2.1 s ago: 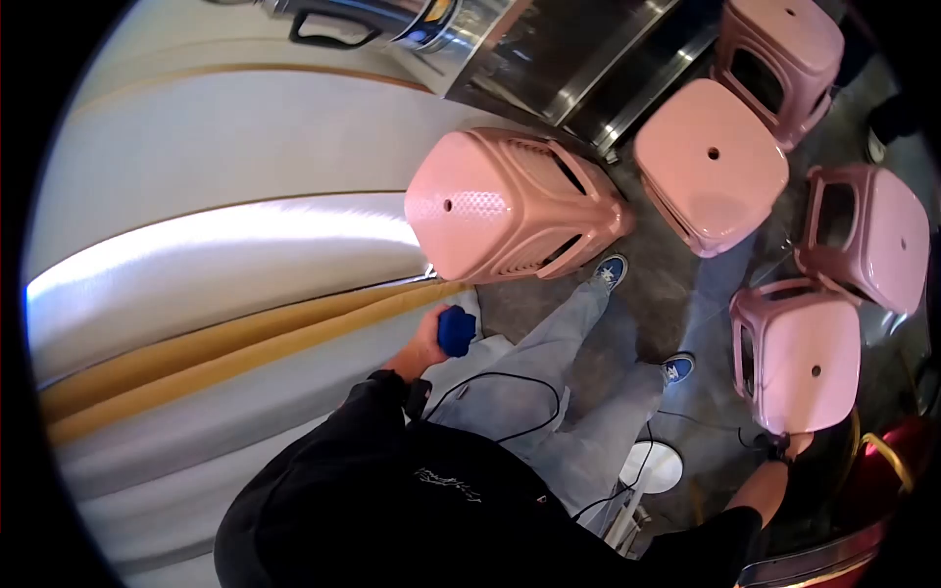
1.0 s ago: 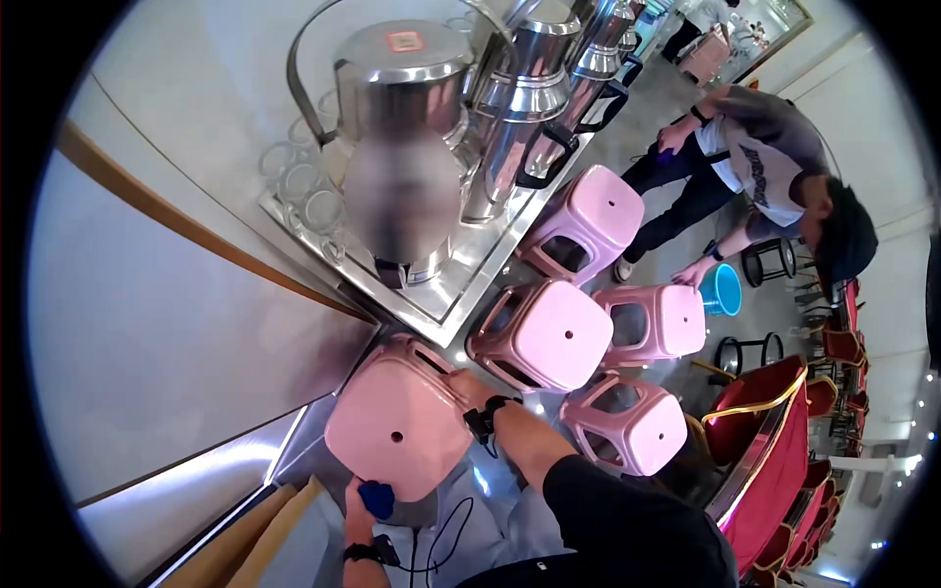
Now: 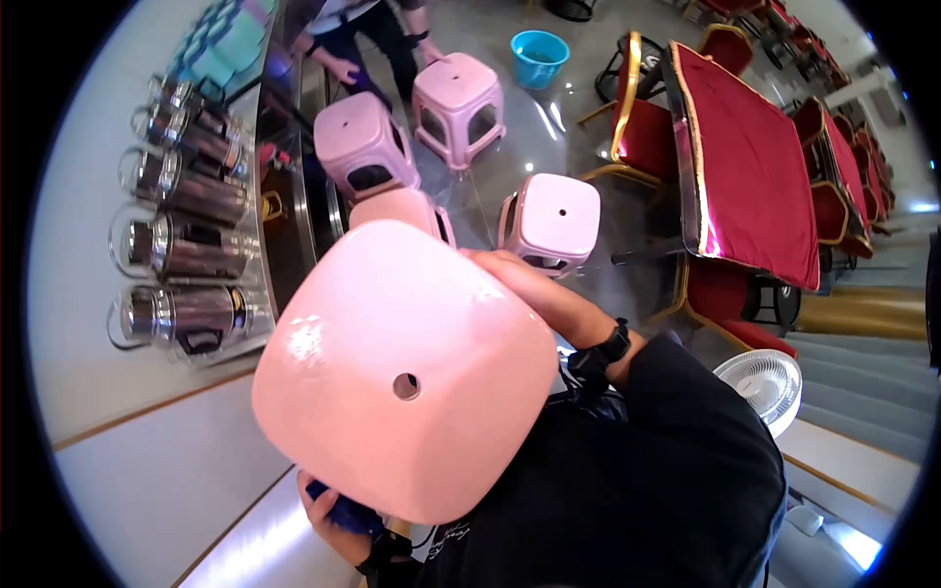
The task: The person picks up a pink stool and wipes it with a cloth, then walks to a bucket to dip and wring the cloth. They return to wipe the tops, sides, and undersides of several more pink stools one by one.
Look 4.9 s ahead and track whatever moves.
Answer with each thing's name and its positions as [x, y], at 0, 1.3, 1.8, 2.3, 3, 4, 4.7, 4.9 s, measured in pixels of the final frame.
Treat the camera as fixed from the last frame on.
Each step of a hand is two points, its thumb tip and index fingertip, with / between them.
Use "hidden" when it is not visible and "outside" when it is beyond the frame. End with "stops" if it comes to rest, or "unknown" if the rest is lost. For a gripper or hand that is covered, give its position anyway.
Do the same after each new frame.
pink plastic stool: [404, 370] [609, 197] [618, 200] [606, 210] [596, 225] stops
blue cloth: [344, 509] [555, 193] [682, 176] [664, 159] [655, 175] [643, 177] [662, 164] [652, 166]
left hand: [327, 493]/[322, 461] [544, 184]/[538, 183] [575, 215]/[572, 186] [611, 191]/[613, 165] [601, 194]/[607, 169] stops
right hand: [462, 254]/[441, 274] [554, 204]/[564, 181] [669, 182]/[684, 180] [658, 174]/[666, 162] [663, 184]/[663, 175] [650, 186]/[650, 181] [666, 171]/[667, 170] [648, 175]/[653, 177]

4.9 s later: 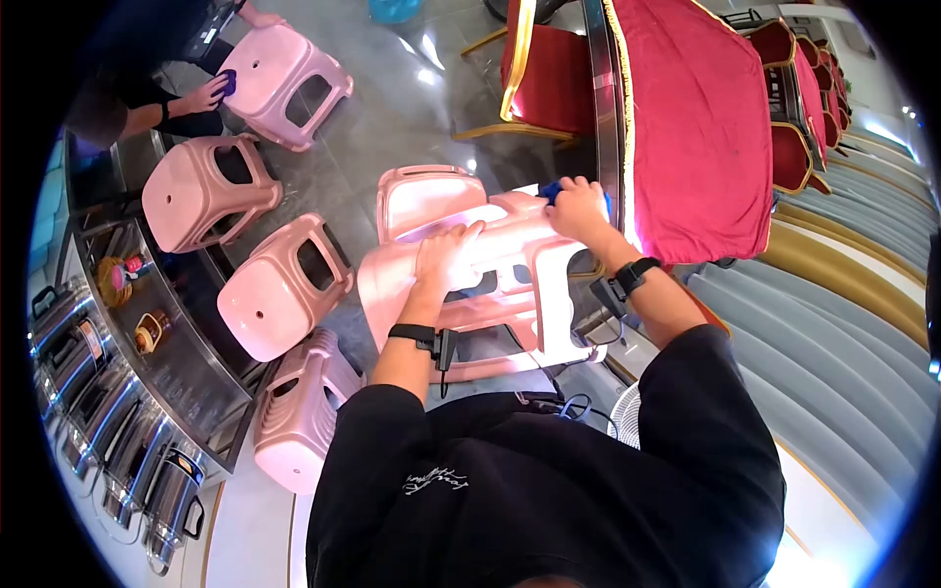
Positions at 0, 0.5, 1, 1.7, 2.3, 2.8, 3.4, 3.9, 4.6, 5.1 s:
pink plastic stool: [473, 282] [475, 283] [494, 265] [504, 287] [507, 271] [515, 296] [521, 286] [489, 276] [470, 280] [452, 279]
blue cloth: [556, 193] [552, 194] [538, 255] [528, 241] [547, 249] [580, 223] [528, 245] [565, 166] [479, 144] [444, 185]
left hand: [472, 269]/[479, 224] [477, 265]/[465, 213] [477, 241]/[472, 198] [474, 250]/[466, 206] [514, 312]/[492, 311] [496, 265]/[493, 282] [485, 253]/[494, 259] [452, 238]/[462, 250] [492, 263]/[452, 213] [467, 262]/[428, 233]
right hand: [549, 212]/[557, 208] [544, 219]/[546, 214] [527, 259]/[568, 235] [529, 250]/[536, 239] [550, 248]/[564, 229] [563, 261]/[570, 244] [535, 281]/[532, 264] [571, 179]/[598, 155] [494, 147]/[496, 133] [462, 184]/[470, 178]

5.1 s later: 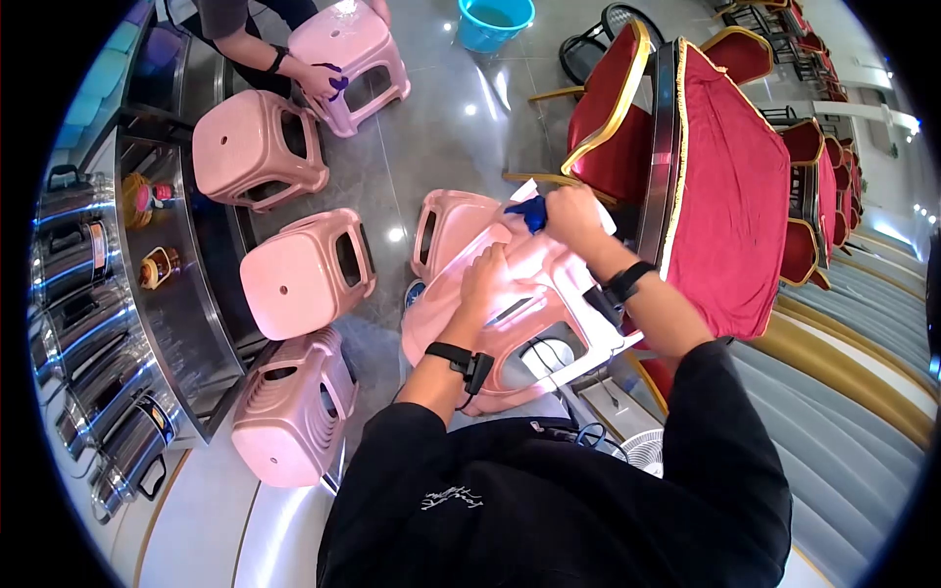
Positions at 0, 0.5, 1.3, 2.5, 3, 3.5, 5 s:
pink plastic stool: [515, 301] [502, 300] [516, 300] [532, 304] [546, 285] [557, 311] [555, 305]
blue cloth: [529, 215] [538, 208] [573, 310] [556, 293] [578, 273] [603, 266] [607, 270]
left hand: [534, 289]/[501, 255] [528, 277]/[491, 241] [522, 273]/[484, 234] [503, 258]/[474, 233] [566, 331]/[527, 317] [569, 323]/[531, 314] [552, 290]/[516, 300]
right hand: [547, 219]/[553, 215] [552, 233]/[552, 211] [578, 318]/[591, 284] [573, 301]/[591, 284] [588, 292]/[600, 260] [601, 288]/[614, 268] [604, 303]/[619, 281]

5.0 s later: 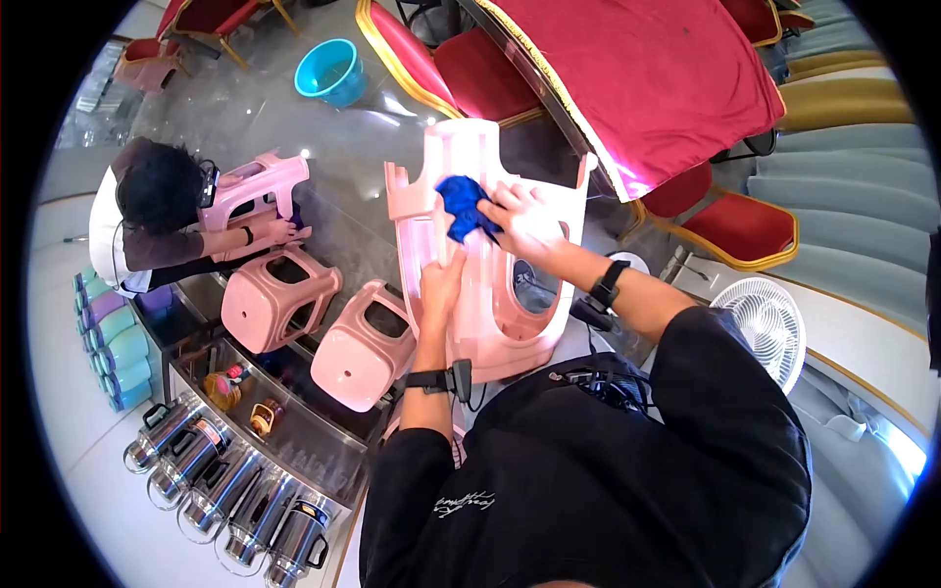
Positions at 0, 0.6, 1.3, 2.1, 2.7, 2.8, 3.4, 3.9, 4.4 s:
pink plastic stool: [485, 257] [477, 278] [468, 261] [470, 251] [452, 272] [439, 276] [440, 272] [488, 270] [480, 263]
blue cloth: [466, 207] [510, 220] [450, 195] [432, 183] [540, 181] [518, 201] [438, 199] [434, 214] [472, 215]
left hand: [463, 251]/[454, 277] [416, 272]/[432, 292] [419, 242]/[435, 264] [410, 235]/[424, 258] [464, 292]/[447, 276] [504, 292]/[493, 278] [443, 287]/[451, 303] [464, 275]/[468, 284] [449, 269]/[460, 282]
right hand: [494, 232]/[485, 206] [520, 234]/[518, 209] [464, 212]/[456, 154] [432, 186]/[434, 151] [525, 188]/[560, 171] [505, 210]/[533, 190] [452, 214]/[448, 192] [453, 216]/[449, 204] [497, 232]/[484, 203]

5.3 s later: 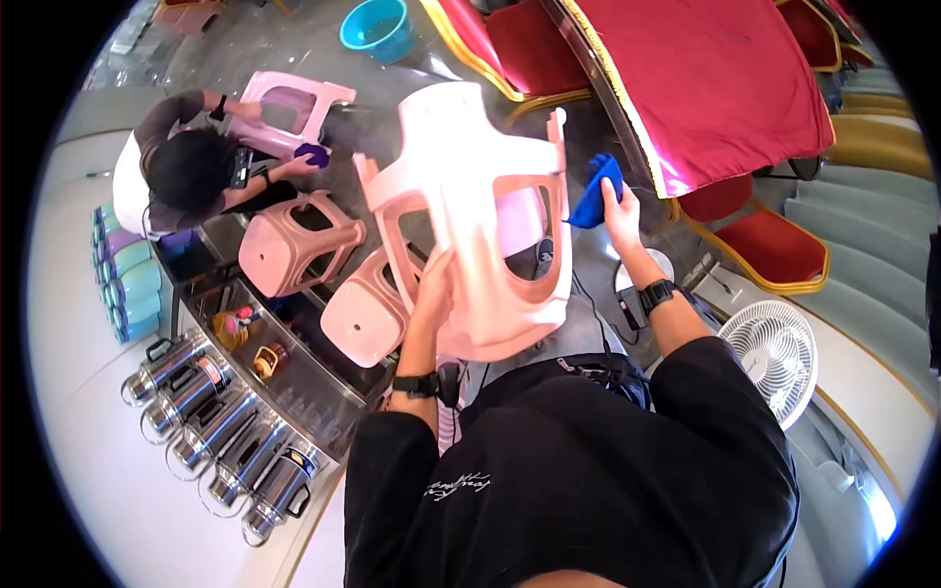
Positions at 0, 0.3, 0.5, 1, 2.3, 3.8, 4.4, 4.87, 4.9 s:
pink plastic stool: [470, 223] [485, 206] [488, 218] [438, 176] [487, 192] [431, 228] [442, 230] [466, 225] [463, 225]
blue cloth: [595, 191] [489, 208] [481, 167] [568, 248] [520, 234] [475, 147] [411, 172] [531, 150] [509, 146]
left hand: [447, 247]/[460, 236] [443, 202]/[487, 192] [433, 200]/[485, 187] [411, 170]/[437, 161] [481, 236]/[487, 245] [482, 263]/[463, 267] [451, 287]/[450, 278] [460, 285]/[461, 280] [459, 286]/[460, 283]
right hand: [602, 180]/[598, 181] [513, 233]/[497, 202] [504, 194]/[489, 170] [585, 252]/[574, 238] [529, 258]/[524, 228] [472, 133]/[476, 117] [424, 167]/[432, 150] [527, 142]/[540, 128] [509, 147]/[521, 132]

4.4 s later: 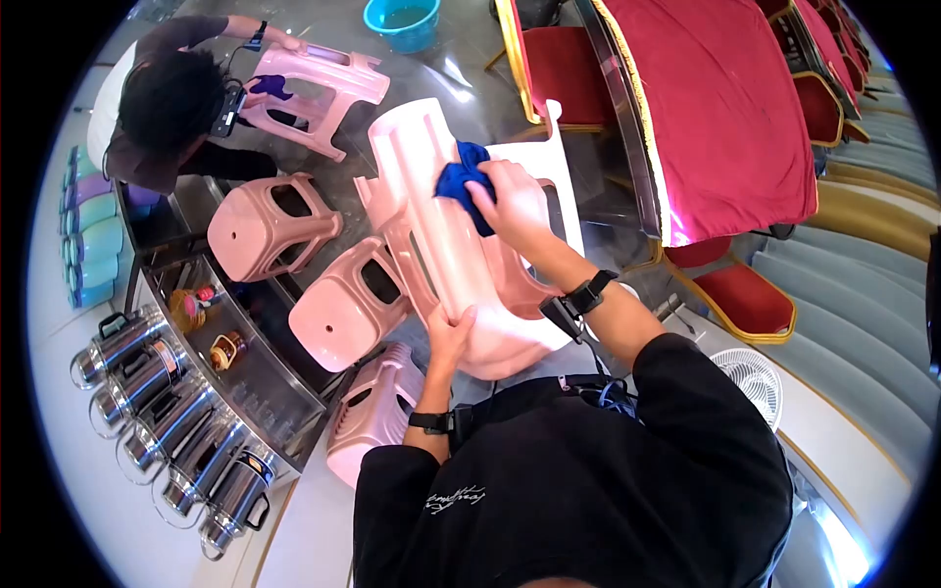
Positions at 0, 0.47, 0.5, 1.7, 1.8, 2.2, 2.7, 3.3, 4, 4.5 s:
pink plastic stool: [468, 247] [482, 243] [478, 243] [501, 260] [502, 255] [526, 250] [529, 240] [525, 237] [524, 239] [513, 250]
blue cloth: [465, 182] [571, 184] [556, 176] [566, 233] [568, 253] [564, 199] [565, 192] [559, 244] [566, 279] [561, 311]
left hand: [471, 308]/[467, 298] [469, 304]/[467, 299] [467, 306]/[465, 302] [502, 204]/[477, 196] [500, 198]/[474, 205] [515, 209]/[484, 223] [515, 202]/[486, 217] [515, 200]/[486, 213] [506, 202]/[478, 217] [471, 202]/[447, 221]
right hand: [481, 181]/[492, 165] [571, 175]/[584, 165] [556, 178]/[569, 165] [562, 221]/[567, 215] [560, 259]/[578, 230] [566, 202]/[569, 191] [568, 191]/[569, 181] [564, 256]/[563, 233] [564, 257]/[558, 247] [554, 307]/[548, 296]

